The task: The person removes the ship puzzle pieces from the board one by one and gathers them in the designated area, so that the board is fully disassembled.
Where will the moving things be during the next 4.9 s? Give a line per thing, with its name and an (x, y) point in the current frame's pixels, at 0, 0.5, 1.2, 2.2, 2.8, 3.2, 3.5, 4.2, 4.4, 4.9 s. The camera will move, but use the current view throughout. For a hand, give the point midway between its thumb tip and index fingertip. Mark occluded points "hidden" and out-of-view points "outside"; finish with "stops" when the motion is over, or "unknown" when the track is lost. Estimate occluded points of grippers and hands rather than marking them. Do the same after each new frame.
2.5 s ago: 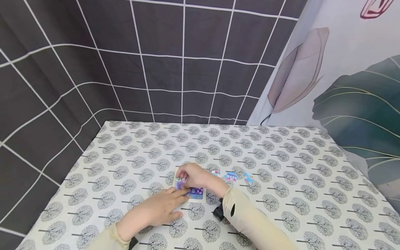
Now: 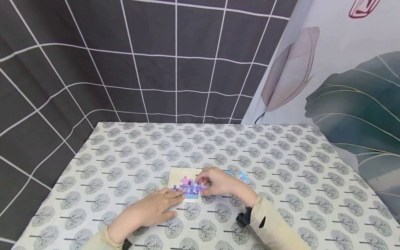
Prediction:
purple and pale blue puzzle piece: (199, 187) (208, 189) (212, 189) stops
right hand: (201, 189) (209, 191) (213, 192) (214, 191) (215, 190) (215, 183) (203, 182) (182, 180) stops

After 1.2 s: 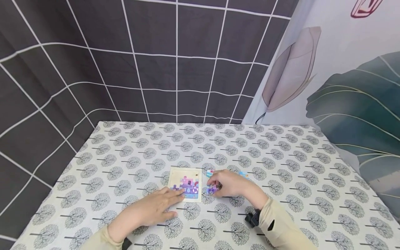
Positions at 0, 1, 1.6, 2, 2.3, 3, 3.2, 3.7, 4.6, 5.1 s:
right hand: (213, 192) (214, 191) (215, 190) (215, 183) (203, 182) (182, 180) (182, 178) (182, 181) (184, 184) (185, 184)

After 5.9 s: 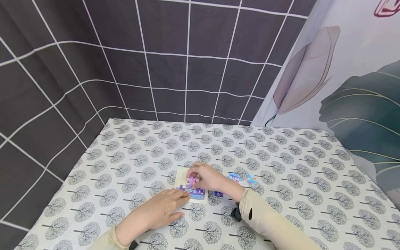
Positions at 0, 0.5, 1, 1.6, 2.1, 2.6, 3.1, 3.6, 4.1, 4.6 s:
pink and purple puzzle piece: (192, 181) (191, 181) (192, 181) (192, 181) (192, 181) (193, 181) (193, 182) (201, 184) (213, 190) (225, 193)
right hand: (192, 184) (193, 184) (193, 184) (192, 184) (192, 184) (192, 185) (194, 184) (204, 185) (215, 191) (228, 194)

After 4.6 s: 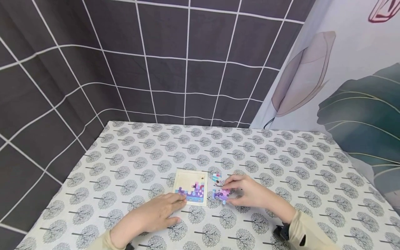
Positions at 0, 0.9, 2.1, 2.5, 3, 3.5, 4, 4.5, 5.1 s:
pink and purple puzzle piece: (224, 195) (236, 197) stops
right hand: (227, 196) (239, 199) (238, 197) (238, 197) (237, 188) (225, 179) (210, 177) (198, 184) (196, 188)

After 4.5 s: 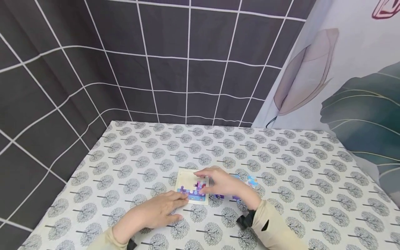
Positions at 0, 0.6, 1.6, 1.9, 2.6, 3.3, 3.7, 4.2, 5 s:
dark purple and magenta puzzle piece: (201, 185) (201, 186) (199, 185) (200, 185) (202, 188) (206, 184) (217, 184) (231, 187) (251, 190)
right hand: (200, 183) (198, 187) (200, 190) (200, 189) (203, 191) (208, 187) (218, 185) (232, 189) (253, 193)

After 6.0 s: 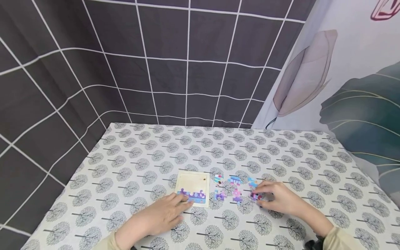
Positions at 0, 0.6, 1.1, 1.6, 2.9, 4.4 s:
right hand: (258, 200) (259, 201) (257, 200) (258, 190) (214, 181) (179, 188)

